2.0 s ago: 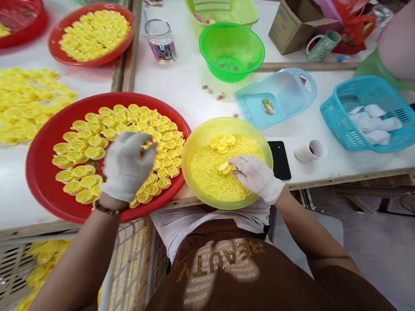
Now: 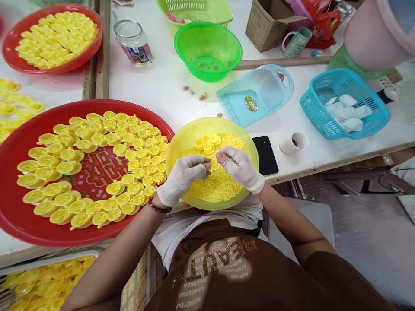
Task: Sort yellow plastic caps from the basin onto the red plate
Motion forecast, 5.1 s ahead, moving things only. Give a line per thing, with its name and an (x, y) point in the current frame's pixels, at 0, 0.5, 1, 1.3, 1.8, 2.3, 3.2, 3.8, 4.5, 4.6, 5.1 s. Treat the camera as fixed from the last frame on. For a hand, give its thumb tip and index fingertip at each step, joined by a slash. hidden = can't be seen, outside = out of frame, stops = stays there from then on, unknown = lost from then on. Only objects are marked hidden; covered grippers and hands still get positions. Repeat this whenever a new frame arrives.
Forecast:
yellow plastic cap: (209, 166) (177, 164) (99, 162) (106, 150) stops
yellow plastic cap: hidden hidden hidden hidden hidden (208, 163) (209, 169) (108, 161) (95, 158) stops
left hand: (213, 167)/(211, 164) (168, 168)/(173, 165) (90, 167)/(93, 172) (100, 153)/(105, 152) (199, 147)/(200, 146) (209, 169)/(209, 161) (209, 173)/(209, 169) (119, 163)/(111, 160) (187, 147)/(190, 147) (202, 150)/(202, 149) (207, 168)/(205, 159)
right hand: (216, 155)/(219, 163) (218, 160)/(219, 166) (209, 170)/(212, 176) (210, 174)/(211, 178) (199, 179)/(206, 183) (230, 129)/(227, 145) (209, 167)/(214, 164) (216, 166)/(211, 167) (196, 194)/(201, 188) (198, 193)/(204, 192) (224, 133)/(223, 146)

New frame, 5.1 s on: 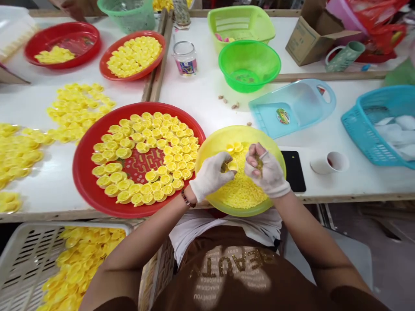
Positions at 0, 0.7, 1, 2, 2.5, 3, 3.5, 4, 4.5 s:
yellow plastic cap: (231, 166) (236, 172) (238, 176) (200, 156) (157, 154) stops
yellow plastic cap: hidden (230, 147) (230, 147) (230, 147) (230, 147) (234, 159) (239, 171) (233, 173) (234, 173)
left hand: (233, 171)/(231, 162) (239, 177)/(237, 169) (241, 180)/(238, 175) (201, 162)/(198, 155) (163, 154)/(158, 156) unknown
right hand: (256, 140)/(252, 152) (268, 136)/(259, 150) (258, 144)/(251, 155) (242, 168)/(236, 167) (232, 176)/(231, 177) (229, 173)/(234, 178) (265, 133)/(257, 150) (269, 138)/(261, 153) (239, 164)/(239, 170)

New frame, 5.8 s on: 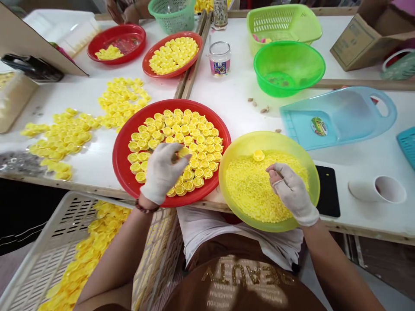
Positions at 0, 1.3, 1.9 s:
yellow plastic cap: (259, 155) (254, 160) (264, 183)
left hand: (191, 156)/(186, 151) (265, 161)/(264, 155) (267, 188)/(264, 182)
right hand: (271, 174)/(267, 174) (285, 158)/(282, 168) (303, 148)/(289, 160)

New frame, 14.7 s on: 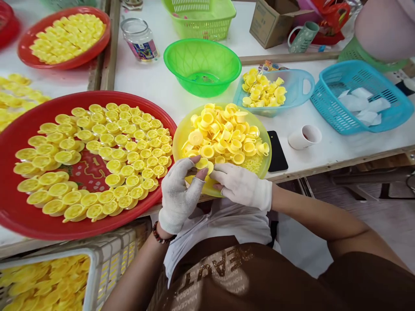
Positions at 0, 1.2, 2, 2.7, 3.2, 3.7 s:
yellow plastic cap: (204, 166) (220, 165) (213, 165) hidden hidden hidden
left hand: (205, 170)/(200, 162) (222, 170)/(219, 164) (217, 170)/(213, 162) unknown
right hand: (215, 185)/(210, 183) (237, 110)/(225, 132) (220, 155)/(218, 160) (214, 167)/(213, 169) (213, 182)/(215, 180) (213, 164)/(221, 172)

